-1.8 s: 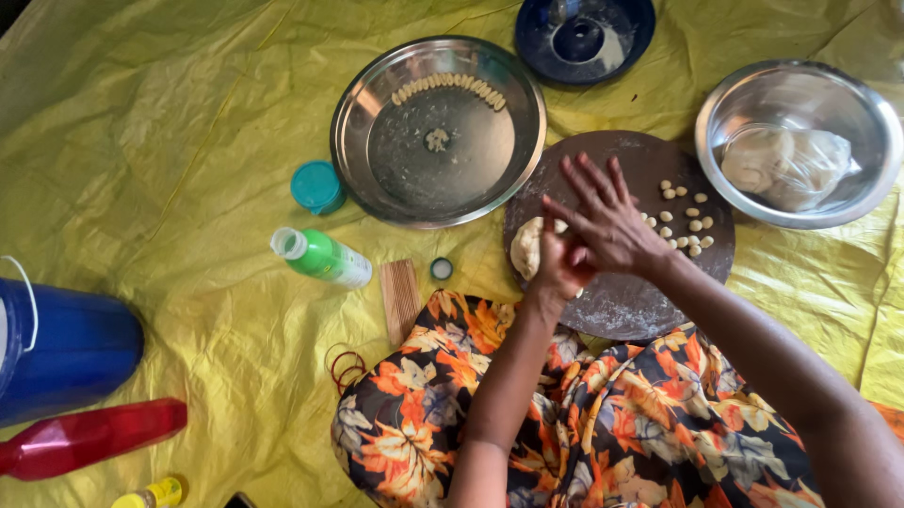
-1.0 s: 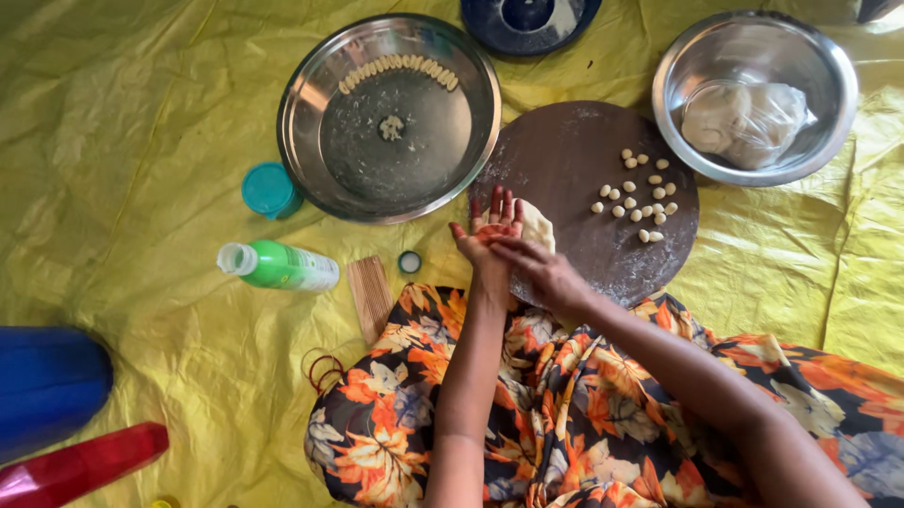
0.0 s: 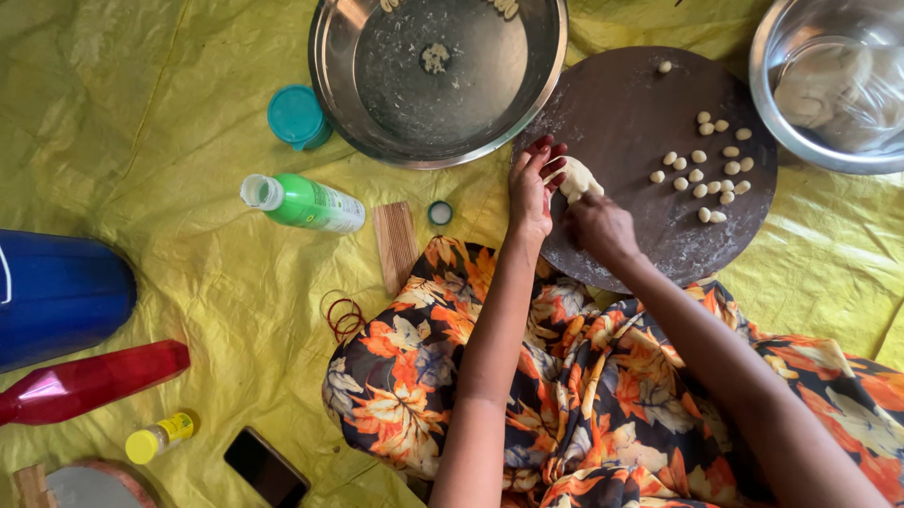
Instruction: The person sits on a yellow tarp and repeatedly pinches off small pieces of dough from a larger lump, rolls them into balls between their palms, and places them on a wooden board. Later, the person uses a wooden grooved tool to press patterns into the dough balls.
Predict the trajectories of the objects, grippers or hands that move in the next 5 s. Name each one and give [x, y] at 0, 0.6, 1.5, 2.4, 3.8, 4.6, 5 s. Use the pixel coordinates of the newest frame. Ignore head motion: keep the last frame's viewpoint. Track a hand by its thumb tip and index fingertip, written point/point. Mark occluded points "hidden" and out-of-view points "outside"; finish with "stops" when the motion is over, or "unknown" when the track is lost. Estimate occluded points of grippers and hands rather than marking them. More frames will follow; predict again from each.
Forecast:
large lump of dough: [571, 178] [556, 181] [564, 180] [581, 188] [551, 184] stops
small dough ball: hidden hidden [619, 218] [683, 176] [577, 194] [583, 211] hidden
left hand: [544, 150]/[551, 139] [602, 209]/[584, 209] [601, 227]/[584, 162] [570, 163]/[573, 145] [577, 171]/[590, 167] [600, 173]/[607, 181] [589, 136]/[652, 148]
right hand: [574, 219]/[574, 215] [592, 225]/[596, 224] [623, 219]/[622, 222] [677, 180]/[685, 174] [651, 175]/[655, 160] [634, 197]/[630, 191] [608, 190]/[626, 143]

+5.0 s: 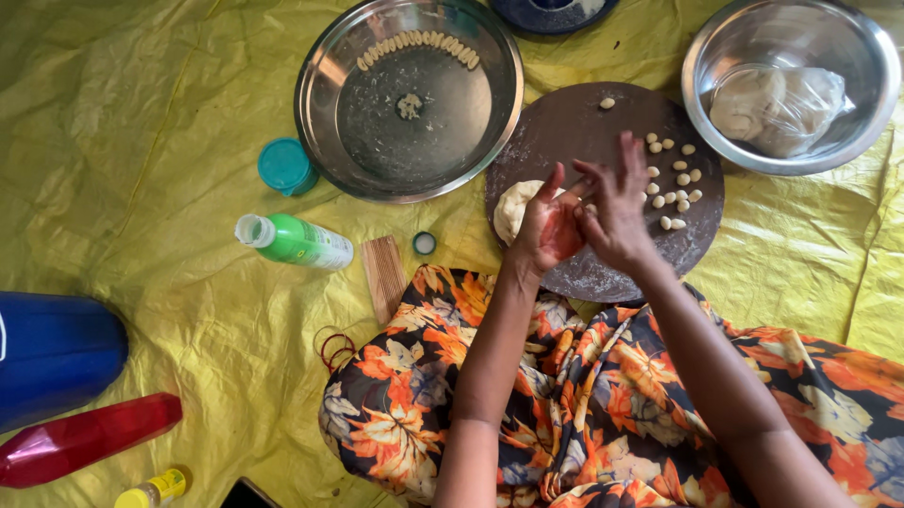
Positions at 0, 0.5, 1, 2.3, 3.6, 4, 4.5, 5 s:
large lump of dough: [517, 207] [517, 207] [517, 207] [517, 207] [517, 207] [517, 207] [546, 226] [541, 208]
left hand: [551, 164]/[606, 169] [511, 175]/[570, 161] [485, 181]/[550, 154] [548, 208]/[547, 192] [505, 215]/[542, 186] [479, 194]/[478, 178] [518, 206]/[512, 217] [525, 210]/[490, 202]
right hand: [575, 211]/[585, 168] [547, 201]/[568, 134] [528, 226]/[538, 145] [612, 132]/[603, 115] [545, 260]/[530, 231] [670, 190]/[676, 178] [519, 279]/[535, 216] [564, 217]/[558, 191]

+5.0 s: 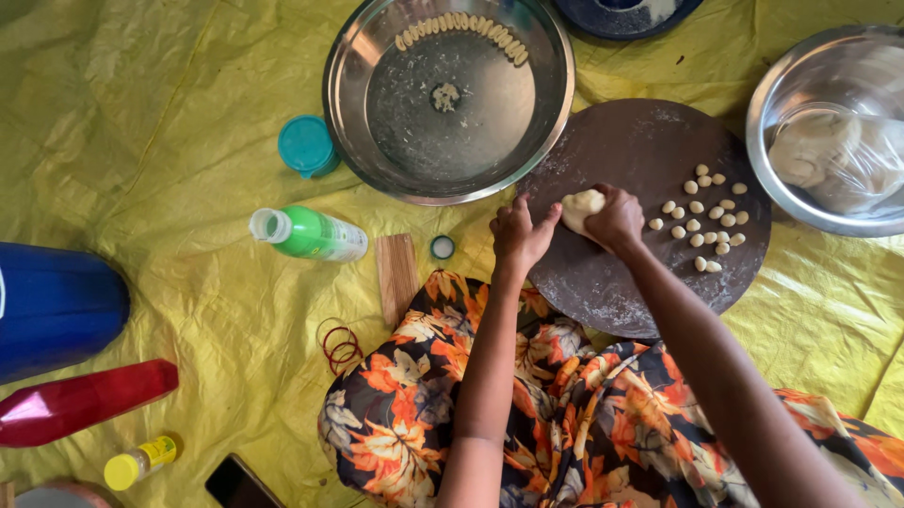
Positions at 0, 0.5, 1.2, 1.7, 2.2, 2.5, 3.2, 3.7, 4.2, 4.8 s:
large lump of dough: [582, 210] [647, 83] [601, 168] [597, 170] [598, 159] [576, 167] [583, 186] [625, 174] [592, 171] [569, 203]
left hand: [560, 207]/[523, 192] [568, 204]/[537, 187] [579, 198]/[592, 150] [584, 156]/[577, 152] [581, 168]/[583, 142] [555, 182]/[565, 154] [565, 199]/[555, 184] [597, 212]/[583, 169] [568, 206]/[563, 187] [551, 300]/[528, 267]
right hand: [595, 218]/[592, 188] [611, 160]/[629, 113] [602, 202]/[606, 154] [596, 167]/[590, 143] [598, 172]/[598, 142] [588, 187]/[585, 152] [582, 210]/[593, 175] [609, 212]/[622, 175] [600, 219]/[597, 177] [565, 225]/[603, 200]

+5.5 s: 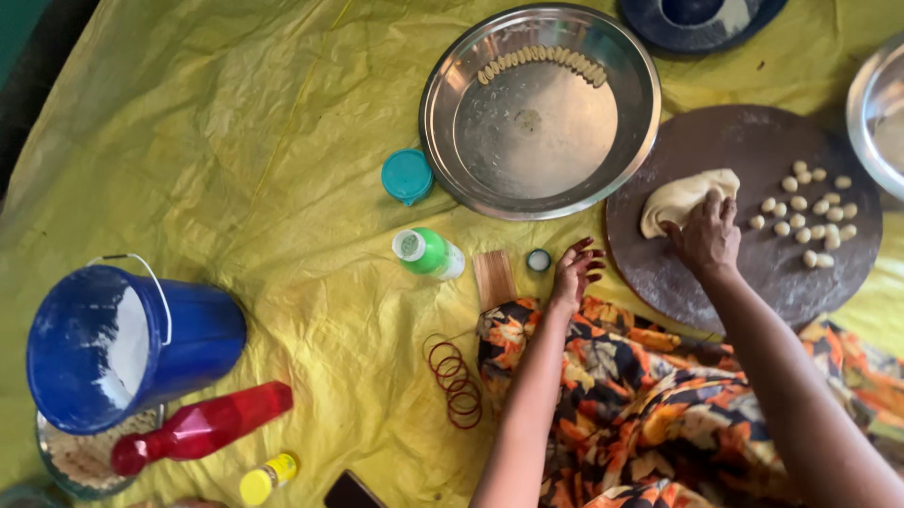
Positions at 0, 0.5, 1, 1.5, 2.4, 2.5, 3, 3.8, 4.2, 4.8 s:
large lump of dough: [686, 200] [689, 201] [689, 201] [689, 201] [689, 201] [689, 201] [694, 205] [773, 103] [775, 155] [898, 140]
grooved wooden tool: [494, 281] [494, 281] [494, 281] [494, 281] [494, 281] [494, 281] [494, 281] [494, 281] [494, 281] [507, 297]
round dark brown board: [743, 219] [743, 219] [743, 219] [743, 219] [761, 227] [740, 222] [766, 217] stops
left hand: [591, 252]/[594, 238] [596, 257]/[599, 244] [589, 270]/[590, 255] [586, 277]/[585, 261] [605, 263]/[598, 251] [599, 262]/[592, 251] [597, 263]/[594, 255] [601, 269]/[600, 262] [529, 268]/[494, 249] [518, 280]/[485, 248]
right hand: [666, 228]/[703, 202] [666, 285]/[673, 263] [664, 259]/[673, 237] [701, 206]/[711, 173] [897, 227]/[899, 255] [894, 233]/outside [646, 236]/[671, 184] [781, 117]/[775, 80] [751, 185]/[741, 154] [868, 185]/[877, 180]

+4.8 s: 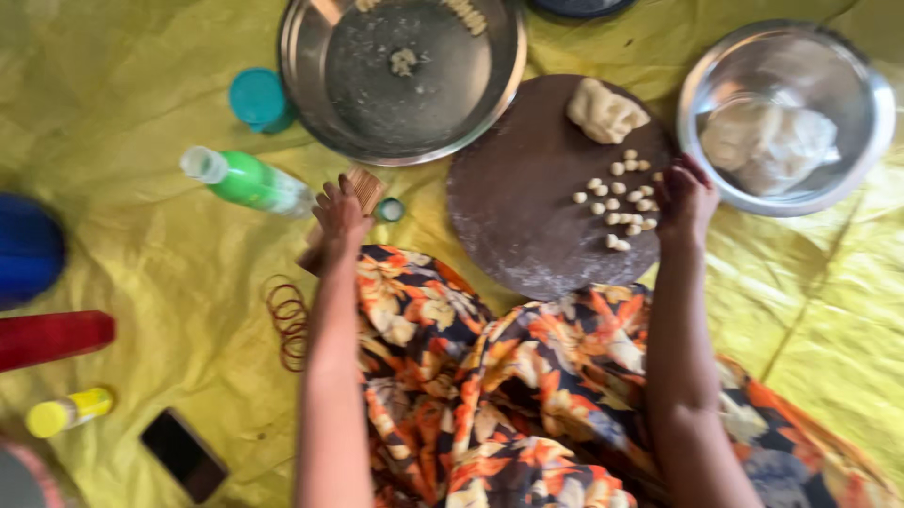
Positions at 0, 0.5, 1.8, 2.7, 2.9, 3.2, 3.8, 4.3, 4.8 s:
grooved wooden tool: [343, 217] [533, 192] [529, 181] stops
left hand: [375, 208]/[343, 168] [547, 206]/[533, 148] [587, 195]/[585, 177] [658, 136]/[634, 85] [629, 140]/[627, 91] [694, 211]/[700, 127] [701, 153]/[667, 92] [678, 129]/[643, 78] [720, 167]/[679, 115]
right hand: [680, 160]/[687, 156] [754, 156]/[769, 150] [683, 197]/[677, 184] [647, 174]/[607, 143] [697, 164]/[619, 127] [649, 162]/[580, 132] [686, 173]/[625, 131] [681, 160]/[622, 121] [703, 162]/[657, 122]

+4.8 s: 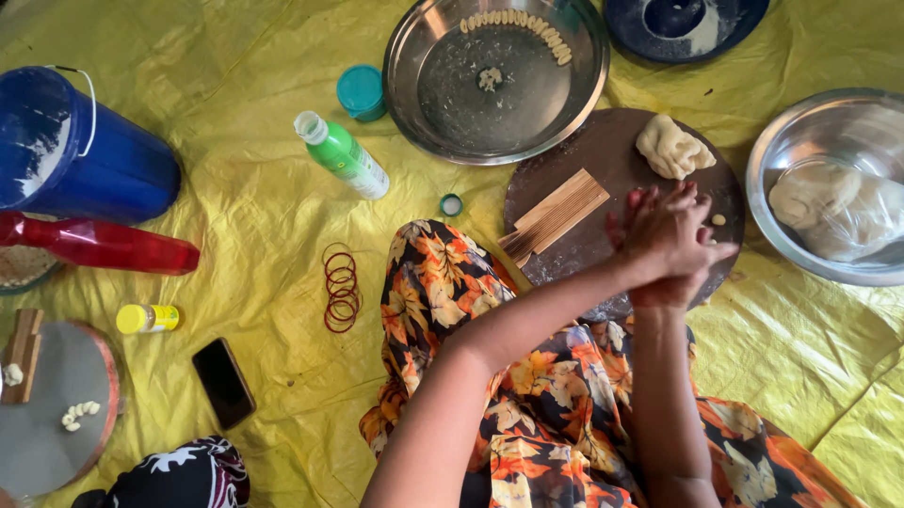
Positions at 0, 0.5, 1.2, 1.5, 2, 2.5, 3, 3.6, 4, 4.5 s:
left hand: [736, 245]/[700, 195] [711, 213]/[696, 177] [688, 237]/[672, 189] [733, 266]/[730, 209] [752, 294]/[769, 216] [740, 283]/[740, 197] [727, 269]/[728, 195] [699, 256]/[707, 190] [692, 249]/[694, 188] [715, 263]/[730, 201]
right hand: [717, 235]/[675, 194] [727, 224]/[678, 184] [725, 225]/[681, 197] [722, 245]/[682, 194] [700, 226]/[629, 191] [682, 223]/[624, 193] [694, 241]/[628, 198] [721, 233]/[661, 194] [678, 231]/[616, 200] [676, 235]/[623, 198]

